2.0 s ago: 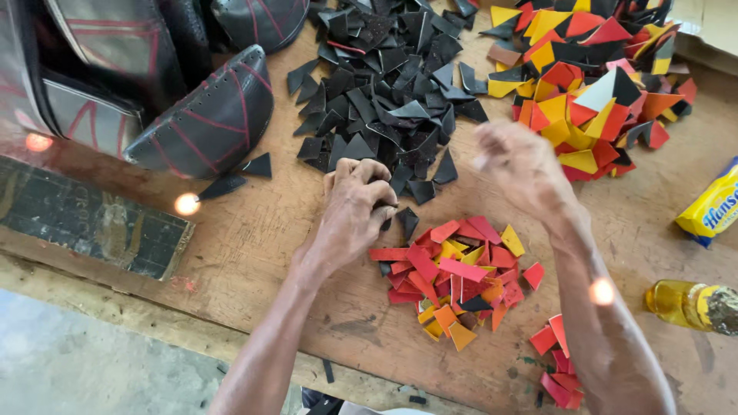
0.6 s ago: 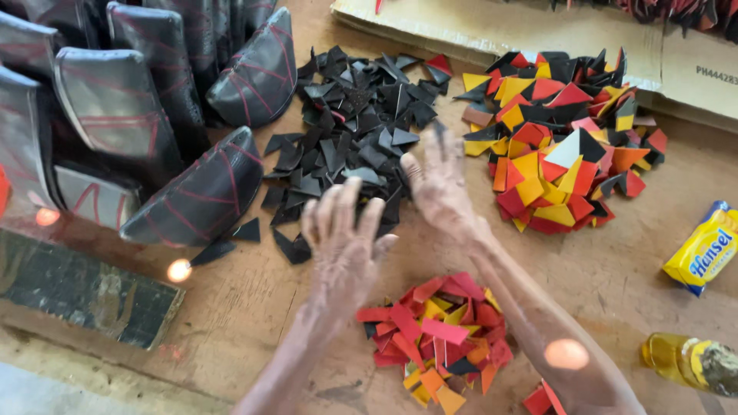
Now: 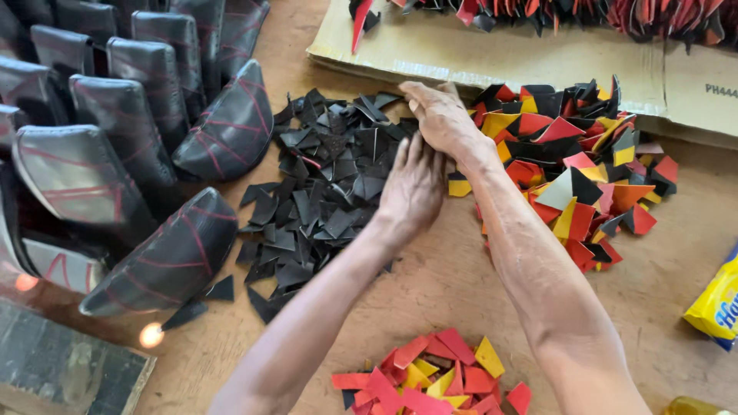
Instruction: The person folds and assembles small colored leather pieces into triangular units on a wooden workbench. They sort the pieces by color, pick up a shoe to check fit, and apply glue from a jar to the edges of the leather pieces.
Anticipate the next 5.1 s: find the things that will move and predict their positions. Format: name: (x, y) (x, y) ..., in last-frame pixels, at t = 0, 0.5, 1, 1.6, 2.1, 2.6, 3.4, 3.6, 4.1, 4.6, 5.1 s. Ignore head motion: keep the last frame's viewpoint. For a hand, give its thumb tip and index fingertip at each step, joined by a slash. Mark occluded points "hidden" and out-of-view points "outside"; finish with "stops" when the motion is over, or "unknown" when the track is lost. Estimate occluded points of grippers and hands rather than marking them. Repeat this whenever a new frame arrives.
pile of red, yellow and black joined leather pieces: (565, 171) (572, 175) (580, 177) (566, 170) (559, 177) stops
pile of red and yellow leather pieces: (429, 383) (429, 383) (429, 383) (429, 383) (429, 383) (443, 396) (434, 414) (436, 413) outside outside outside
red and black leather piece: (418, 108) (422, 104) (433, 125) (443, 147) stops
left hand: (446, 166)/(446, 123) (420, 174)/(410, 121) (440, 205)/(438, 150) (545, 260)/(499, 158) (441, 389)/(432, 311) outside/(409, 374) outside/(442, 414) outside/(438, 407) (372, 338)/(332, 278) (346, 314)/(294, 256) outside/(398, 372)
right hand: (399, 89)/(383, 66) (429, 125)/(413, 93) (418, 118)/(411, 92) (524, 221)/(526, 171) (528, 288)/(524, 237) (562, 235)/(582, 179) outside/(448, 390) outside/(448, 388) (389, 314)/(410, 227) (393, 260)/(386, 205) outside/(521, 413)

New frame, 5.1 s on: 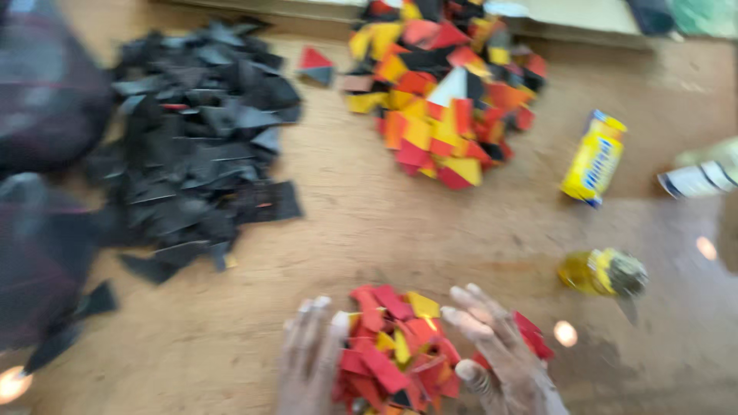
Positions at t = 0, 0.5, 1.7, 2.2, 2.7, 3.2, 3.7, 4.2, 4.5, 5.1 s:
glass jar of amber glue: (586, 272) (586, 272) (651, 383) outside (605, 412) (567, 350) (528, 330) (517, 325) (517, 326) (500, 300)
glue-crusted yellow jar lid: (624, 274) (624, 274) (705, 406) outside outside (649, 322) (628, 330) (600, 340) (571, 332) (730, 320)
left hand: (373, 386)/(336, 317) (462, 371)/(478, 338) outside/(610, 356) outside outside outside/(637, 362) (554, 379)/(583, 335) (532, 361)/(566, 316) (526, 359)/(560, 318) (524, 343)/(531, 297)
right hand: (457, 363)/(454, 312) (611, 308)/(677, 255) (671, 402)/(725, 373) outside outside (624, 323)/(676, 305) (606, 355)/(611, 317) (608, 384)/(628, 309) (573, 362)/(578, 300) outside

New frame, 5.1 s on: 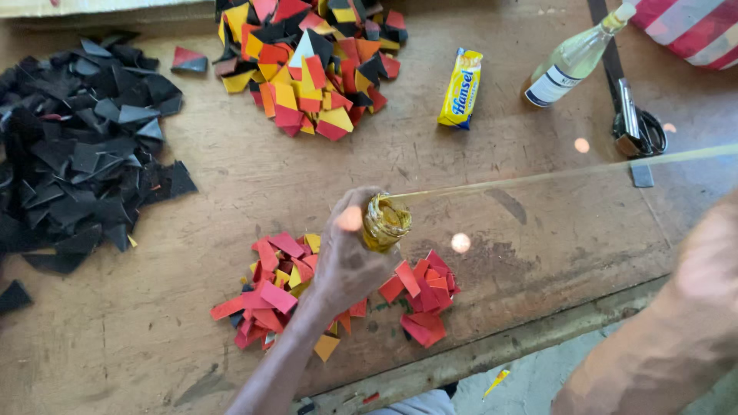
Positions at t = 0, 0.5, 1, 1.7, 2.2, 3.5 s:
glass jar of amber glue: (385, 222) (370, 212) (371, 227) (332, 216) (348, 218) (300, 238)
glue-crusted yellow jar lid: (512, 168) (632, 71) (391, 226) (426, 186) (382, 209) (634, 47)
left hand: (390, 244)/(381, 201) (383, 226)/(367, 184) (353, 238)/(363, 198) (336, 231)/(325, 185) (342, 247)/(341, 194) (307, 249)/(312, 202)
right hand: (671, 208)/(670, 163) (555, 159)/(580, 89) (383, 259)/(383, 184) (432, 215)/(433, 163) (396, 239)/(378, 180) (540, 118)/(584, 64)

